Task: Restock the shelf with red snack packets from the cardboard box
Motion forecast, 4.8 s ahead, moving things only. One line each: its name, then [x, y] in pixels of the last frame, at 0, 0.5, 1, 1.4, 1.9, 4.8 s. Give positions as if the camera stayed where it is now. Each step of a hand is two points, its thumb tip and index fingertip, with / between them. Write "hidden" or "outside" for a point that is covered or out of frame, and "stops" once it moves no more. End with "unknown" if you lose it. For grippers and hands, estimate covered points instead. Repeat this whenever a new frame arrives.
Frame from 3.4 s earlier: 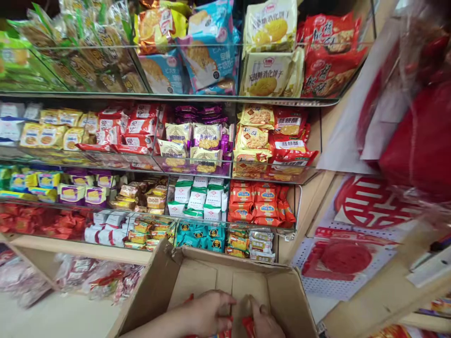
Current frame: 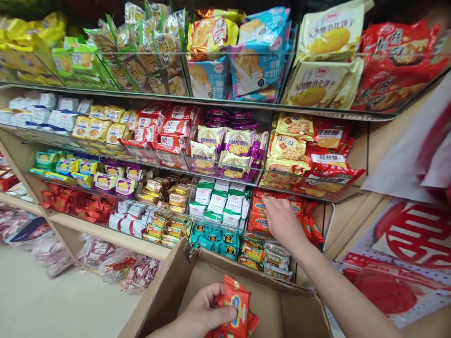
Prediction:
red snack packet: [248, 321] [245, 319] [264, 311] [324, 257] [319, 223] [356, 245]
red snack packet: [235, 306] [237, 313] [251, 302] [247, 295] [245, 311] [350, 325]
left hand: [237, 311]/[238, 299] [236, 326]/[239, 308] [254, 308]/[256, 288] [249, 295]/[252, 283] [248, 311]/[250, 299] [348, 320]/[342, 328]
right hand: [269, 211]/[261, 199] [261, 205]/[261, 202] [264, 295]/[254, 283] [332, 262]/[342, 259] [324, 227]/[324, 223] unknown

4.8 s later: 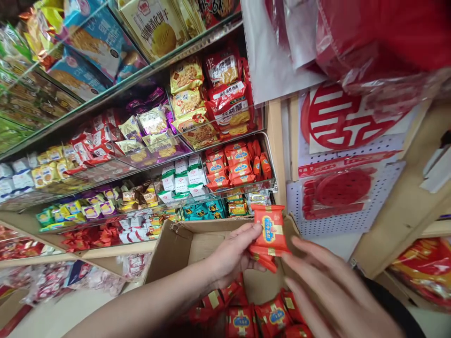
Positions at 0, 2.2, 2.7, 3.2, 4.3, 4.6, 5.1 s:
red snack packet: [264, 260] hidden hidden [219, 274] [220, 272] [203, 223] [223, 222]

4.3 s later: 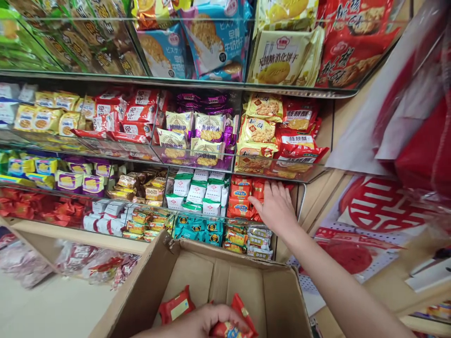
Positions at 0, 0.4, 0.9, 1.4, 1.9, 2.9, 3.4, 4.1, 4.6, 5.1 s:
red snack packet: [238, 323] [238, 258] [255, 262] [270, 271] [288, 238] [286, 188] [289, 187] [293, 185] hidden hidden
left hand: outside/[248, 333] [243, 270]/[233, 230] [253, 268]/[250, 253] [273, 257]/[266, 251] [297, 249]/[287, 236] [289, 175]/[286, 178] [288, 175]/[289, 177] [289, 173]/[287, 169] [303, 199]/[298, 183] [298, 195]/[289, 179]
right hand: [251, 196]/[267, 182] [247, 250]/[245, 233] [260, 265]/[262, 248] [279, 291]/[283, 262] [291, 272]/[291, 259] [277, 315]/[269, 318] [273, 317]/[267, 319] [273, 313]/[267, 315] [267, 318]/[262, 321] [264, 318]/[260, 324]

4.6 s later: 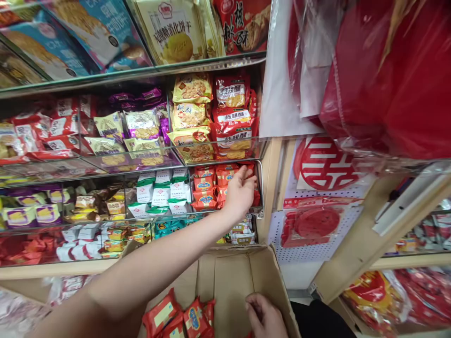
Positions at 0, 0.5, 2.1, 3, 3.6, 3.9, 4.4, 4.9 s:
red snack packet: hidden hidden hidden [197, 287] [211, 284] [223, 269] [217, 194] [219, 173]
left hand: [256, 180]/[251, 165] [255, 177]/[246, 163] [194, 331]/[209, 303] [193, 284]/[198, 262] [207, 296]/[212, 283] [216, 278]/[215, 267] [211, 194]/[201, 192] [220, 164]/[215, 159]
right hand: [248, 303]/[245, 307] [247, 304]/[245, 310] [253, 333]/[238, 311] [210, 327]/[201, 315] [219, 305]/[229, 291] [231, 296]/[236, 289] [230, 311]/[233, 323] [234, 312]/[236, 322]

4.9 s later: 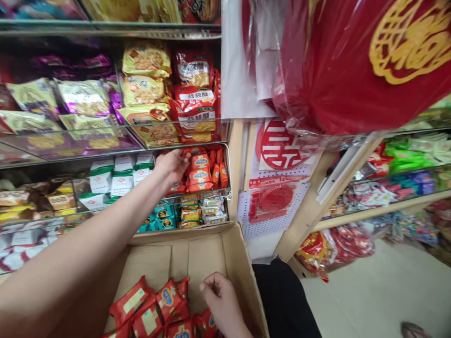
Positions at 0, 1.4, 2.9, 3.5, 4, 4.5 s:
red snack packet: hidden hidden hidden [182, 282] [171, 273] [178, 176]
left hand: [187, 150]/[182, 145] [206, 150]/[202, 134] [165, 325]/[187, 289] [181, 284]/[187, 245] [164, 280]/[174, 260] [141, 211]/[147, 194]
right hand: [203, 285]/[205, 293] [202, 292]/[202, 298] outside/[198, 326] [186, 282]/[185, 276] [177, 274]/[184, 257] [177, 181]/[190, 176]

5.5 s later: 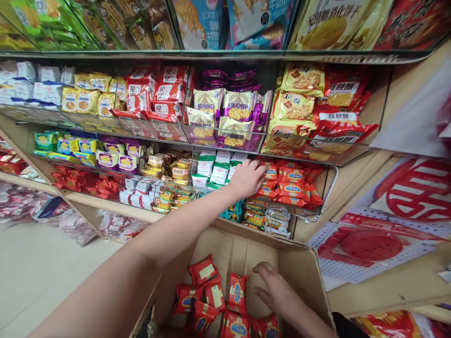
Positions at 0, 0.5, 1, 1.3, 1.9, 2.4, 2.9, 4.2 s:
red snack packet: [237, 292] [236, 292] [248, 273] [259, 250] [258, 251] [268, 235] [333, 190] [316, 182]
left hand: [265, 178]/[267, 168] [242, 216]/[250, 209] [243, 259]/[247, 237] [258, 248]/[257, 241] [258, 252]/[253, 247] [267, 235]/[260, 227] [281, 209]/[288, 190] [285, 186]/[285, 186]
right hand: [260, 288]/[251, 274] [241, 306]/[236, 272] [249, 274]/[253, 268] [270, 245]/[265, 247] [258, 257]/[263, 241] [269, 243]/[277, 232] [326, 197]/[347, 195] [315, 197]/[324, 193]

